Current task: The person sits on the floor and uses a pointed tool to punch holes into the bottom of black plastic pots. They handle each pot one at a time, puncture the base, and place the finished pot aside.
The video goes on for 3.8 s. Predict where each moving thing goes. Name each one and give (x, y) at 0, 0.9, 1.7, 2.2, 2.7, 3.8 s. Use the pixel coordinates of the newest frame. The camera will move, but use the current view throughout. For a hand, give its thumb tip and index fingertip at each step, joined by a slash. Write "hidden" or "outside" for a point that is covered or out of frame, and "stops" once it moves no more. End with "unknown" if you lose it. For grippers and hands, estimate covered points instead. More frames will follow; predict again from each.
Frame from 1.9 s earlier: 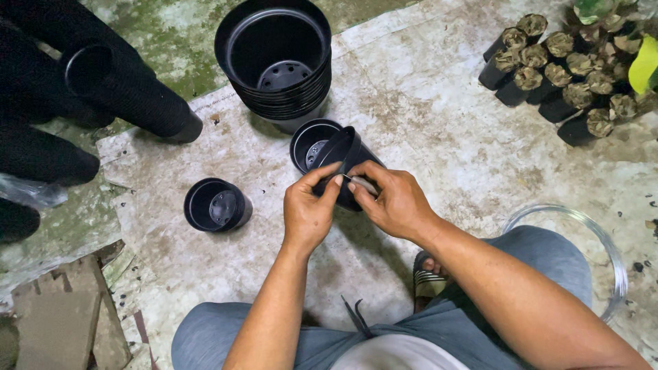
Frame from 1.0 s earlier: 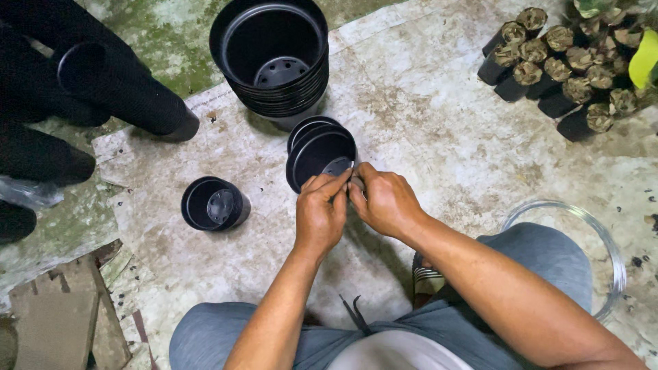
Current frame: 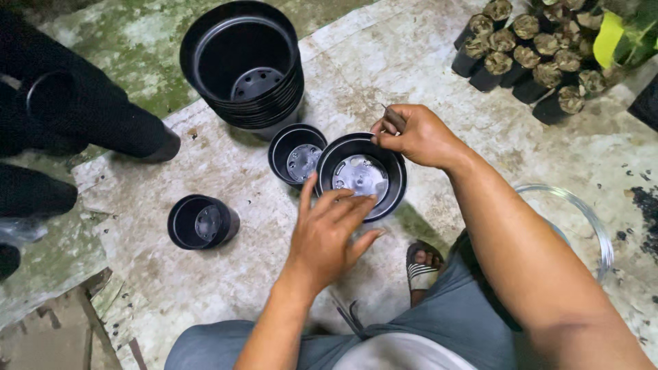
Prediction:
small black plastic pot: (361, 177) (344, 161) (314, 163) (312, 162) (303, 167) (313, 148)
pointed metal awl: (394, 118) (400, 104) (342, 185) (342, 186) (340, 185) (378, 167)
left hand: (373, 235)/(372, 204) (347, 208)/(352, 201) (321, 185)/(320, 173) (323, 187)/(322, 173) (331, 194)/(332, 178) (248, 186)/(233, 175)
right hand: (380, 141)/(381, 138) (388, 110)/(393, 126) (334, 191)/(333, 179) (335, 192)/(335, 183) (335, 191)/(344, 185) (368, 174)/(367, 172)

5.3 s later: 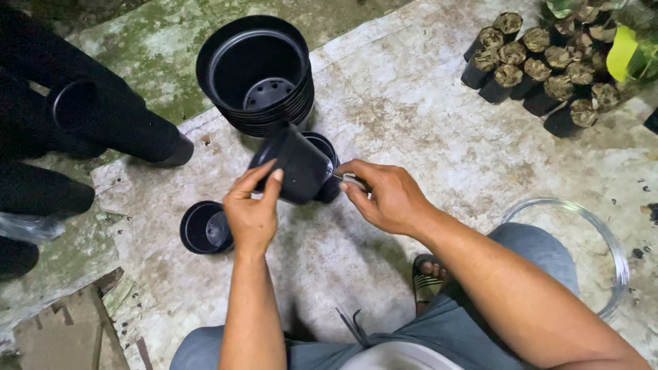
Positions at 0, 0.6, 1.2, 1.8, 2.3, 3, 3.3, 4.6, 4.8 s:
small black plastic pot: (291, 164) (315, 168) (306, 165) (296, 159) (367, 182) (311, 175) (308, 175) (310, 166) (314, 161)
pointed metal awl: (351, 180) (347, 187) (349, 187) (380, 151) (414, 130) (347, 185) (345, 190) (345, 187) (354, 191)
left hand: (278, 174)/(271, 162) (324, 187)/(322, 177) (331, 195)/(334, 181) (318, 194)/(317, 182) (344, 240)/(350, 219) (317, 188)/(317, 175) (319, 188)/(319, 176) (331, 197)/(337, 182) (331, 202)/(340, 188)
right hand: (344, 188)/(341, 174) (336, 191)/(338, 182) (337, 190)/(343, 183) (363, 154)/(371, 163) (394, 154)/(398, 149) (341, 192)/(340, 178) (336, 195)/(334, 183) (342, 194)/(344, 185) (349, 201)/(346, 192)

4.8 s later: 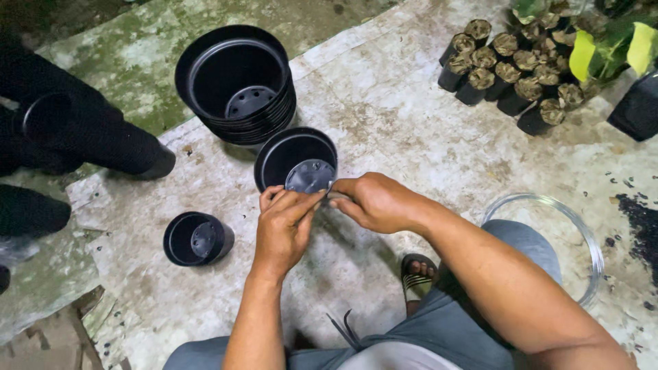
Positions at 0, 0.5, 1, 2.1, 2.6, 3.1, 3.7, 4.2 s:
small black plastic pot: (296, 166) (288, 164) (220, 174) (331, 173) (330, 176) (329, 176) (302, 178) (299, 188)
pointed metal awl: (337, 195) (332, 192) (350, 187) (390, 121) (381, 130) (385, 124) (364, 143) (329, 202)
left hand: (315, 207)/(324, 192) (313, 201)/(319, 186) (263, 191)/(258, 174) (324, 227)/(338, 216) (337, 227)/(342, 219) (337, 226)/(341, 218) (314, 205)/(312, 199) (307, 200)/(304, 191)
right hand: (333, 206)/(330, 196) (330, 201)/(328, 186) (347, 187)/(336, 189) (369, 134)/(357, 130) (358, 143)/(349, 134) (368, 136)/(353, 132) (360, 142)/(355, 136) (320, 206)/(318, 192)

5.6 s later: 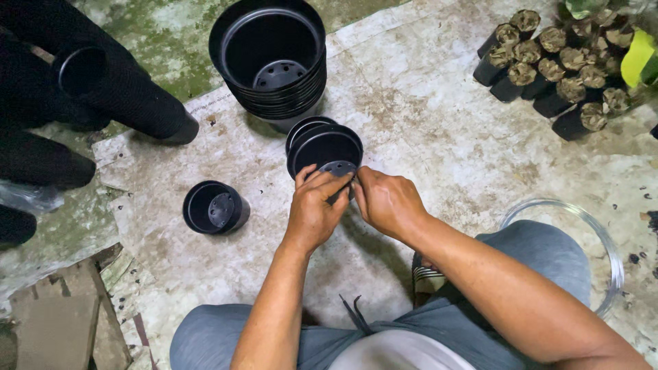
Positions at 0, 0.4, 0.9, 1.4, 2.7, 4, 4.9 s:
small black plastic pot: (326, 159) (303, 155) (303, 142) (310, 152) stops
small black plastic pot: (215, 208) (215, 208) (215, 208) (212, 210) (273, 147) (316, 149) (349, 152)
pointed metal awl: (356, 182) (376, 190) (389, 181) (388, 183) (361, 180) (356, 176) (412, 125)
left hand: (347, 190)/(351, 176) (322, 189)/(329, 176) (309, 175)/(293, 144) (236, 224)/(232, 219) (272, 157)/(268, 147) (341, 183)/(345, 171) (385, 202)/(387, 182)
right hand: (354, 186)/(365, 182) (372, 200)/(370, 199) (384, 188)/(385, 187) (383, 189)/(385, 187) (351, 185)/(349, 175) (347, 180)/(354, 170) (385, 140)/(405, 143)

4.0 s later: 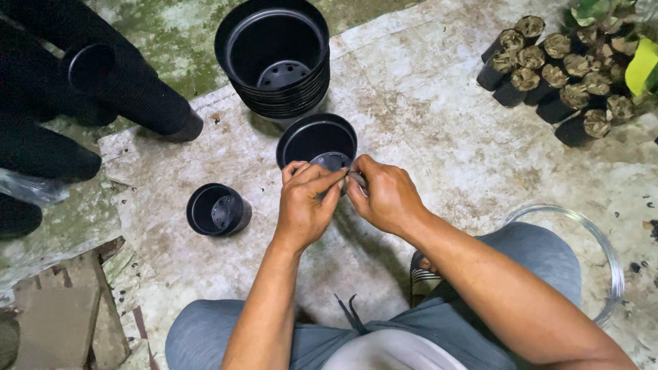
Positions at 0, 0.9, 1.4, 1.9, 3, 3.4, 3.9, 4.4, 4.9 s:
small black plastic pot: (318, 149) (350, 153) (384, 170) (385, 173) (333, 163) (326, 157) (320, 157) (317, 157) (380, 171)
pointed metal awl: (357, 178) (414, 129) (441, 118) (437, 122) (361, 183) (362, 182) (359, 181) (389, 169) (431, 120)
left hand: (341, 184)/(346, 172) (384, 204)/(386, 184) (357, 225)/(369, 210) (356, 221)/(365, 212) (338, 178)/(337, 167) (338, 180)/(339, 167) (345, 187)/(350, 170) (329, 186)/(335, 171) (378, 230)/(382, 205)
right hand: (347, 181)/(355, 171) (386, 143)/(406, 147) (412, 138)/(436, 138) (413, 142)/(435, 142) (350, 184)/(351, 174) (352, 185)/(352, 176) (351, 183)/(359, 175) (379, 170)/(375, 169) (404, 138)/(415, 138)

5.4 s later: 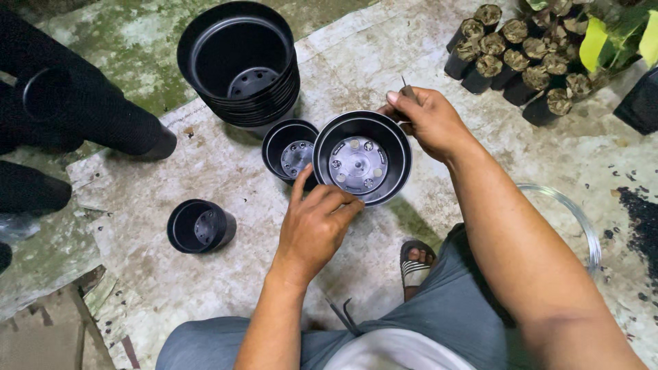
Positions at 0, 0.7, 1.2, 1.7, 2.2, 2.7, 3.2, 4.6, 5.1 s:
small black plastic pot: (361, 158) (357, 157) (316, 157) (316, 166) (314, 166) (304, 165) (310, 161) (292, 149) (292, 149)
pointed metal awl: (409, 94) (405, 91) (375, 124) (341, 179) (342, 179) (341, 182) (349, 177) (375, 159) (366, 167)
left hand: (348, 212)/(359, 205) (351, 210)/(364, 201) (327, 181)/(328, 170) (321, 177)/(320, 166) (322, 178)/(323, 166) (322, 183)/(327, 170) (338, 187)/(340, 170) (260, 177)/(106, 168) (147, 171)/(142, 194)
right hand: (392, 95)/(386, 111) (392, 93)/(385, 108) (372, 132)/(373, 124) (333, 184)/(333, 173) (334, 184)/(334, 173) (333, 186)/(341, 178) (344, 182)/(351, 173) (358, 167)/(366, 161) (351, 176)/(359, 170)

